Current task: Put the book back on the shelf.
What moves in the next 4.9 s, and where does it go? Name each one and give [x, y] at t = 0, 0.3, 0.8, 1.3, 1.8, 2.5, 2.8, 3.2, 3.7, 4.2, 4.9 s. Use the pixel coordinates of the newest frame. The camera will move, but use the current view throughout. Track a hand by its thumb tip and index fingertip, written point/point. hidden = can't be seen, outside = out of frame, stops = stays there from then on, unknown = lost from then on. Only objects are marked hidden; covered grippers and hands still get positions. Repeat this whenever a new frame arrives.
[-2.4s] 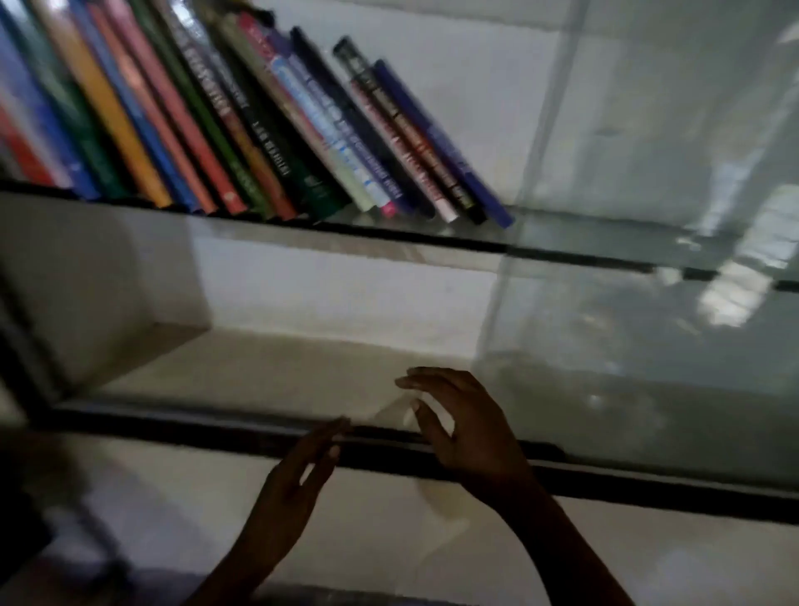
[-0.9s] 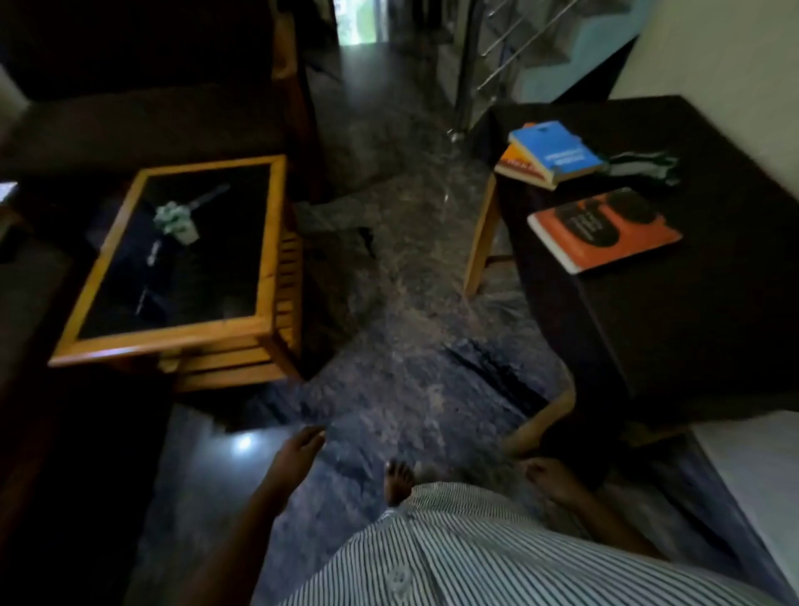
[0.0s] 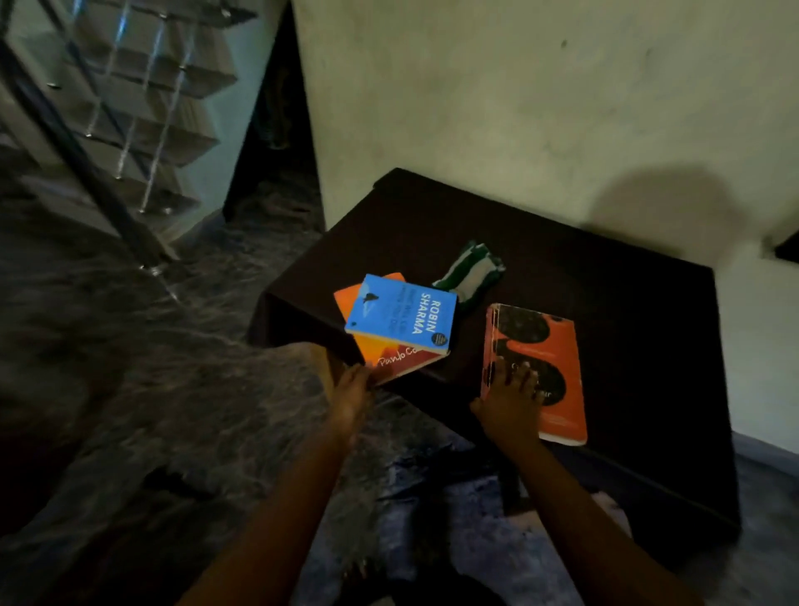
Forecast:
blue Robin Sharma book: [402, 312] [402, 312] [400, 311] [387, 324] [391, 319] [464, 374] [606, 451] outside outside outside outside
orange The Alchemist book: [385, 351] [390, 350] [382, 346] [382, 346] [391, 337] [409, 340] [555, 396] outside outside outside outside
red-orange Concise English Grammar book: [534, 371] [534, 371] [534, 371] [534, 371] [534, 371] [559, 352] [711, 498] outside outside outside outside
left hand: [372, 363]/[378, 363] [381, 332]/[373, 337] [344, 353]/[355, 357] [335, 345]/[354, 356] [384, 338]/[385, 338] [461, 398]/[445, 380] [595, 478]/[586, 458] outside outside outside outside
right hand: [475, 399]/[507, 356] [485, 385]/[505, 344] [412, 311]/[434, 316] [380, 269]/[380, 274] [451, 398]/[487, 363] [572, 392]/[578, 358] [798, 575]/[747, 490] outside outside outside outside

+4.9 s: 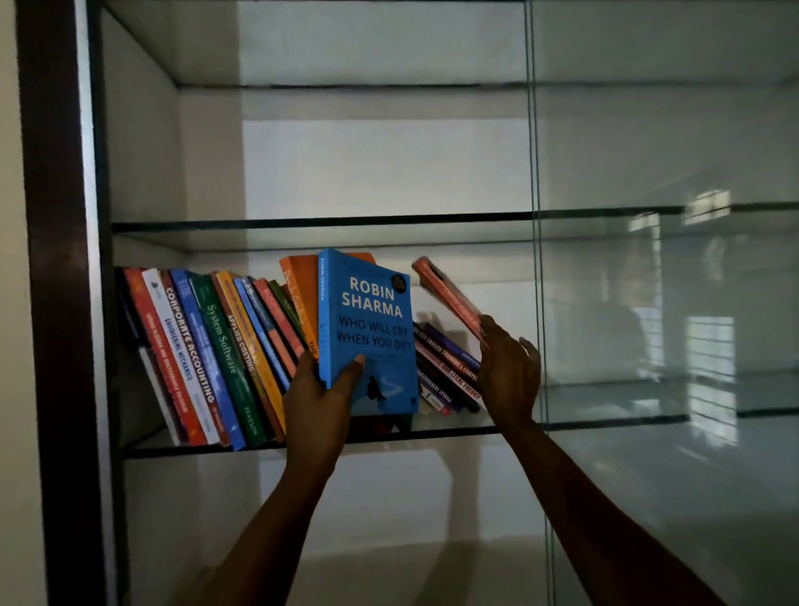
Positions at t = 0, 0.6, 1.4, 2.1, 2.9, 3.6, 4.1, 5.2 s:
blue Robin Sharma book: [367, 334] [379, 363] [430, 462] [567, 436] [635, 436] [606, 479] [603, 485] [533, 450]
orange The Alchemist book: [305, 300] [322, 330] [357, 424] [448, 298] [469, 311] [537, 369] stops
red-orange Concise English Grammar book: [457, 306] [474, 353] [533, 366] stops
left hand: [355, 354]/[340, 346] [369, 381]/[354, 370] [364, 450]/[373, 444] [431, 309]/[425, 303] [473, 328]/[440, 325] [491, 353]/[457, 315] [513, 362]/[522, 351] [504, 382]/[503, 402]
right hand: [478, 350]/[485, 322] [467, 364]/[499, 344] [468, 443]/[463, 433] [611, 415]/[598, 396] [679, 409]/[670, 397] [633, 444]/[634, 430] [636, 453]/[634, 436] [549, 405]/[547, 377]

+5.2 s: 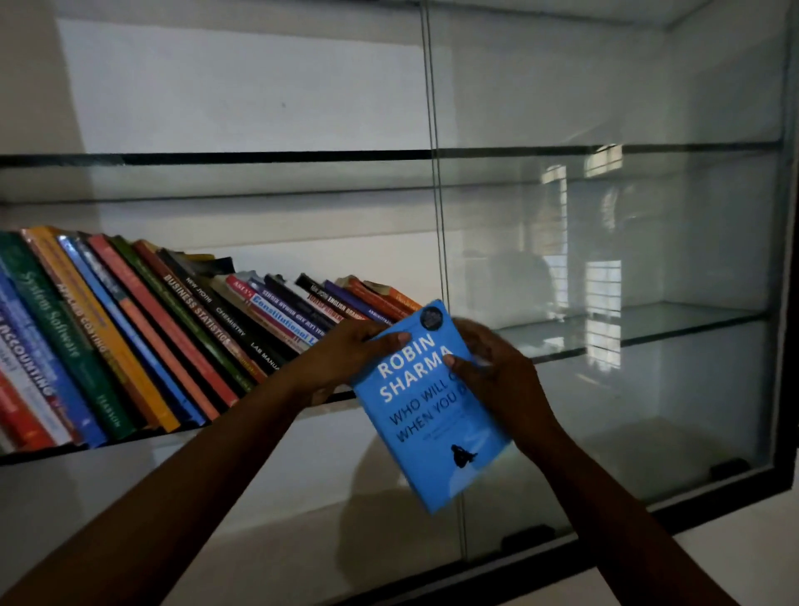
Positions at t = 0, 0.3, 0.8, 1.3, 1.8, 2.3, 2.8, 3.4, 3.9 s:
blue Robin Sharma book: [431, 402] [382, 321] [383, 263] [416, 302] [460, 314] stops
purple Administrative Law book: [356, 304] [356, 304] [356, 304] [356, 304] [356, 304] [356, 304] [356, 304] [354, 297] [400, 315]
black English Grammar & Composition book: [335, 301] [335, 301] [335, 301] [335, 301] [335, 301] [343, 283] [343, 279] [340, 296] [360, 300]
bunch of thin blue, navy and white textbooks: [290, 312] [290, 312] [290, 312] [290, 312] [299, 320] [311, 302] [313, 295] [315, 315] [309, 299]
cream paperback textbook: [260, 320] hidden hidden hidden [262, 319] [265, 295] [274, 298] [270, 313] [269, 302]
left hand: [404, 335]/[404, 356] [328, 272]/[348, 281] [355, 328]/[347, 287] [353, 324]/[343, 276] [326, 332]/[276, 315] [309, 311]/[280, 300] [304, 307]/[276, 296] [312, 303]/[275, 301] [285, 288]/[301, 298]
right hand: [449, 354]/[448, 325] [366, 366]/[363, 302] [388, 275]/[387, 249] [392, 301]/[408, 292] [343, 372]/[372, 291] [332, 351]/[350, 270] [325, 337]/[346, 264] [346, 309]/[349, 277] [319, 314]/[334, 292]

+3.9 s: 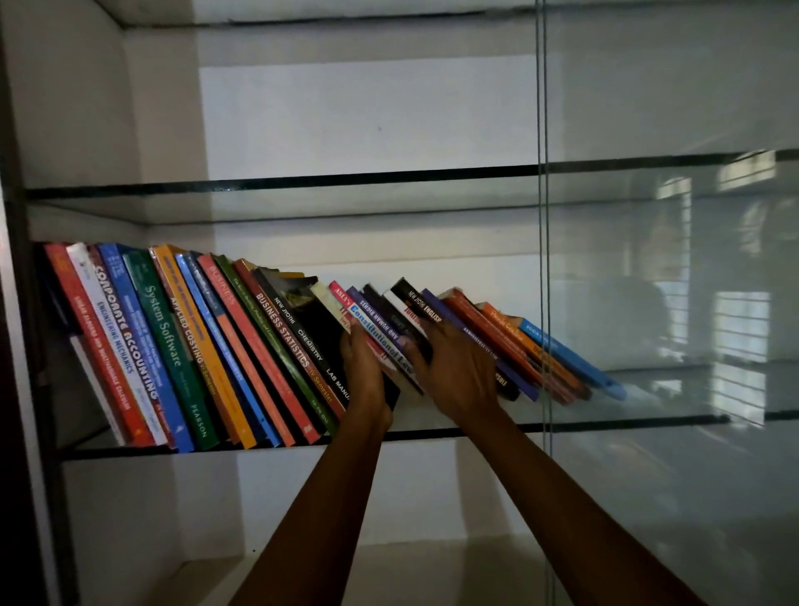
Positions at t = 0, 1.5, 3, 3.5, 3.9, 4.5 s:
black English Grammar & Composition book: [443, 330] [460, 347] stops
bunch of thin blue, navy and white textbooks: [390, 330] [350, 304] [370, 302] [378, 297] [373, 297] [354, 326]
cream paperback textbook: [350, 326] [305, 298] [320, 317] [342, 329] [336, 338] [306, 317]
left hand: [366, 312]/[381, 322] [341, 345]/[291, 293] [354, 347]/[366, 318] [343, 363]/[375, 353] [357, 392]/[366, 352] [331, 370]/[335, 322]
right hand: [398, 342]/[415, 319] [333, 351]/[384, 303] [367, 345]/[405, 304] [372, 336]/[412, 298] [372, 334]/[410, 295] [356, 340]/[372, 305]

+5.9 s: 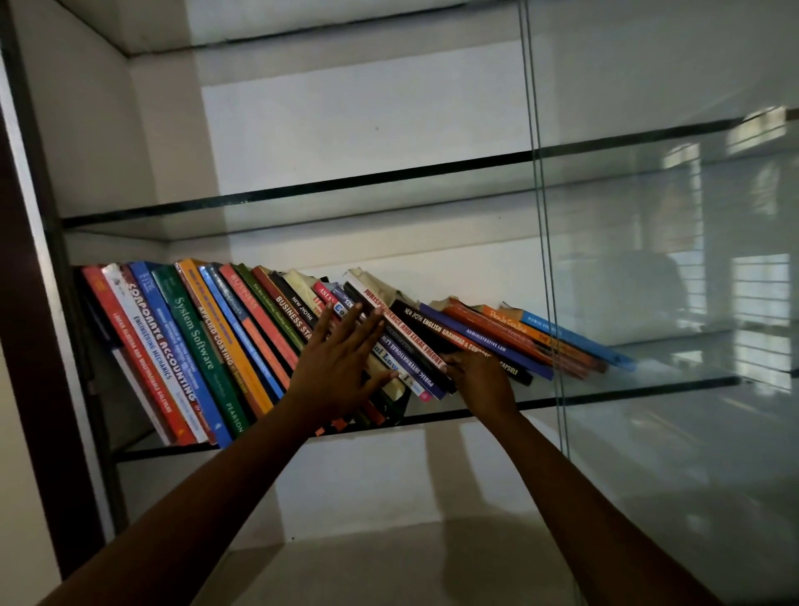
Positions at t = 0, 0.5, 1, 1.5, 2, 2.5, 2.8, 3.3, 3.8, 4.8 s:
blue Robin Sharma book: [572, 339] [572, 339] [572, 339] [572, 339] [572, 339] [572, 339] [572, 339] [588, 356] [548, 345] [479, 319]
orange The Alchemist book: [542, 337] [542, 337] [542, 337] [440, 286] [445, 304] [461, 312] [472, 315] [470, 332] stops
red-orange Concise English Grammar book: [514, 339] [484, 326] [487, 327] [443, 299] [442, 312] [448, 317] [442, 309] [452, 325] stops
purple Administrative Law book: [487, 341] [476, 339] [482, 338] [434, 308] [430, 320] [439, 328] [422, 308] [432, 328] stops
black English Grammar & Composition book: [462, 341] [456, 342] [472, 343] [419, 303] [411, 319] [423, 331] [406, 309] [416, 328] stops
bunch of thin blue, navy and white textbooks: [390, 337] [370, 331] stops
left hand: [401, 368]/[384, 320] [431, 369]/[442, 313] [451, 329]/[479, 293] [414, 301]/[439, 261] [406, 292]/[361, 237] [430, 334]/[409, 263] [461, 377]/[457, 337] [459, 380]/[463, 338] stops
right hand: [443, 367]/[439, 357] [469, 346]/[483, 303] [474, 371]/[499, 320] [414, 321]/[457, 286] [430, 349]/[473, 302] [439, 354]/[482, 311] [482, 352]/[509, 334] [501, 356]/[515, 327] [502, 320]/[516, 312] [487, 300]/[486, 300]

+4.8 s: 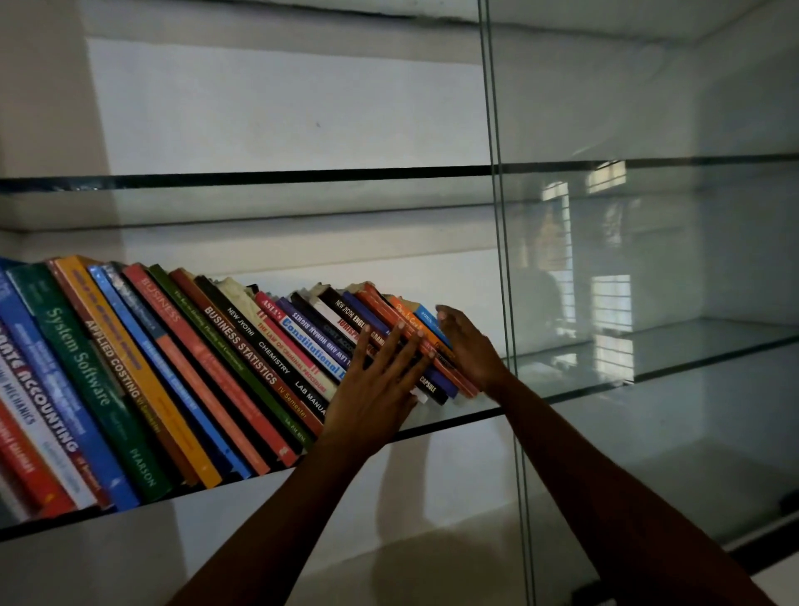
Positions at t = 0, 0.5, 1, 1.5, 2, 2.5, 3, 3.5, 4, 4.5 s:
blue Robin Sharma book: [439, 330] [441, 334] [467, 352] stops
left hand: [414, 399]/[420, 348] [419, 396]/[420, 349] [391, 464]/[382, 410] [230, 441]/[184, 407] [270, 458]/[222, 416] [393, 465]/[369, 409] [373, 441]/[348, 384] [367, 383]/[341, 333] [368, 381]/[347, 332] [150, 488]/[91, 453]
right hand: [442, 310]/[436, 310] [435, 337]/[442, 328] [420, 421]/[425, 377] [262, 462]/[234, 410] [280, 472]/[257, 424] [402, 463]/[393, 409] [393, 390]/[390, 353] [349, 325]/[374, 280] [403, 326]/[437, 296] [234, 473]/[214, 411]

